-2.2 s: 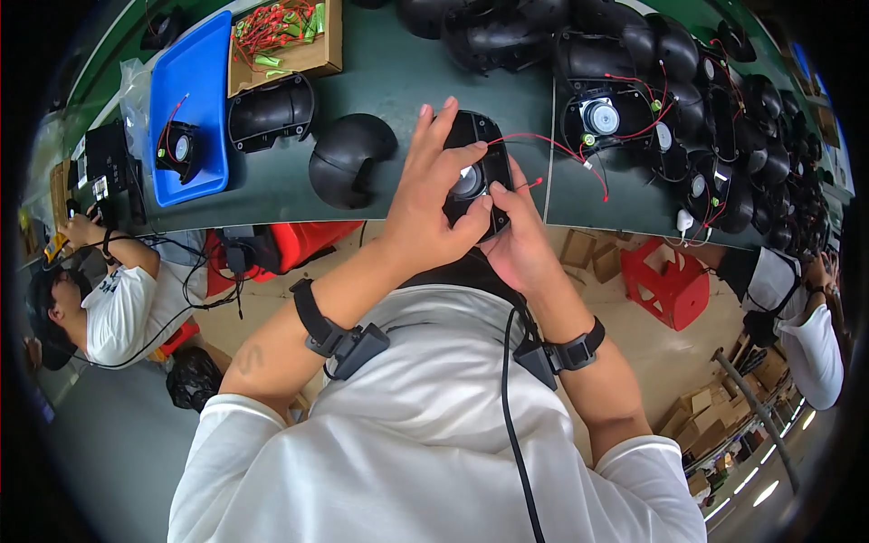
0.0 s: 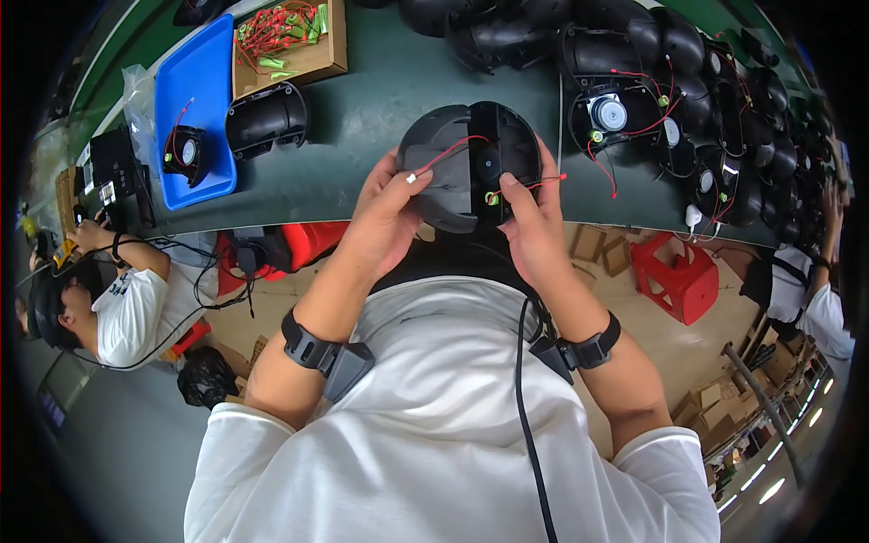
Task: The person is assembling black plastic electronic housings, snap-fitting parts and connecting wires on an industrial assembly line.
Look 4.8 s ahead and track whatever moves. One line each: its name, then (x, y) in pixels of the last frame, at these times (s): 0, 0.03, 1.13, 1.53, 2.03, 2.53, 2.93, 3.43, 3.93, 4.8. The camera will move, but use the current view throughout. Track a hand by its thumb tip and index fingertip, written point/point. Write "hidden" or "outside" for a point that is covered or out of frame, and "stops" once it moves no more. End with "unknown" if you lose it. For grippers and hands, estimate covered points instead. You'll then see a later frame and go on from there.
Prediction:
black housing half with speaker and red wires: (504, 163) (504, 163) (494, 163) (497, 161) (509, 168) (487, 212) (494, 214) (495, 214) (480, 221) (477, 226)
black dome-shaped housing cover: (434, 167) (436, 167) (422, 167) (377, 141) (388, 140) stops
left hand: (423, 170)/(430, 146) (423, 169)/(429, 145) (411, 168)/(406, 149) (408, 161)/(336, 125) (409, 174)/(355, 132) (481, 190)/(493, 175) (492, 181)/(494, 166) (498, 186)/(499, 163) (486, 185)/(495, 159) (482, 191)/(494, 162)
right hand: (505, 177)/(528, 138) (505, 177)/(527, 138) (514, 173)/(520, 142) (530, 170)/(518, 143) (540, 179)/(524, 148) (517, 214)/(496, 171) (518, 213)/(495, 172) (520, 215)/(503, 171) (505, 221)/(486, 173) (502, 220)/(482, 176)

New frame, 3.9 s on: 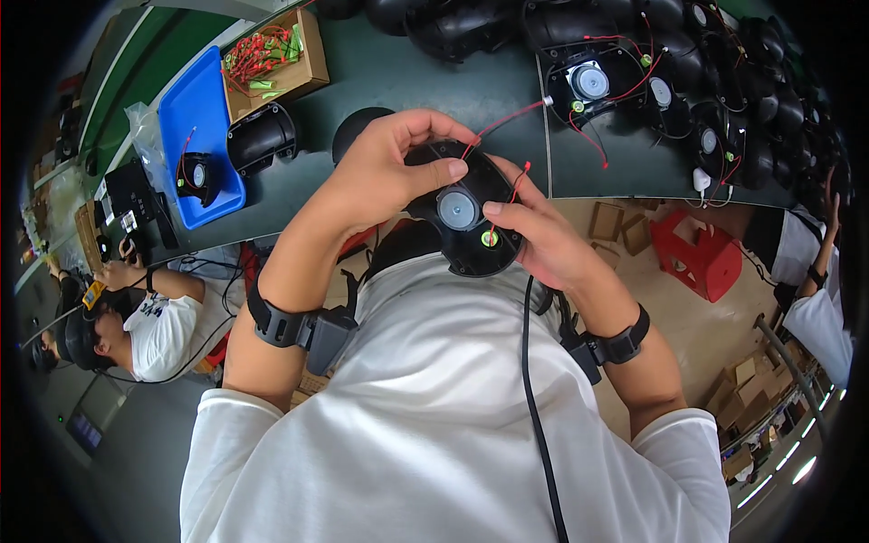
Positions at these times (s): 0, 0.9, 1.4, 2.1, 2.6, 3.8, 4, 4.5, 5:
black housing half with speaker and red wires: (466, 208) (464, 213) (471, 230) (475, 227) (477, 227) (479, 150) (485, 147) (484, 151) (479, 152)
black dome-shaped housing cover: (358, 136) (358, 136) (358, 136) (358, 136) (358, 136) (415, 160) (418, 153) stops
left hand: (465, 171)/(473, 145) (463, 178)/(474, 148) (472, 196)/(480, 156) (488, 235)/(461, 136) (486, 249)/(460, 128) (408, 155)/(400, 117) (421, 153)/(403, 113) (439, 162)/(410, 106) (446, 154)/(415, 106)
right hand: (487, 204)/(471, 160) (485, 203)/(468, 164) (485, 179)/(466, 184) (480, 168)/(457, 198) (481, 168)/(458, 189) (478, 114)/(494, 119) (482, 114)/(494, 121) (481, 115)/(494, 124) (465, 120)/(491, 119)

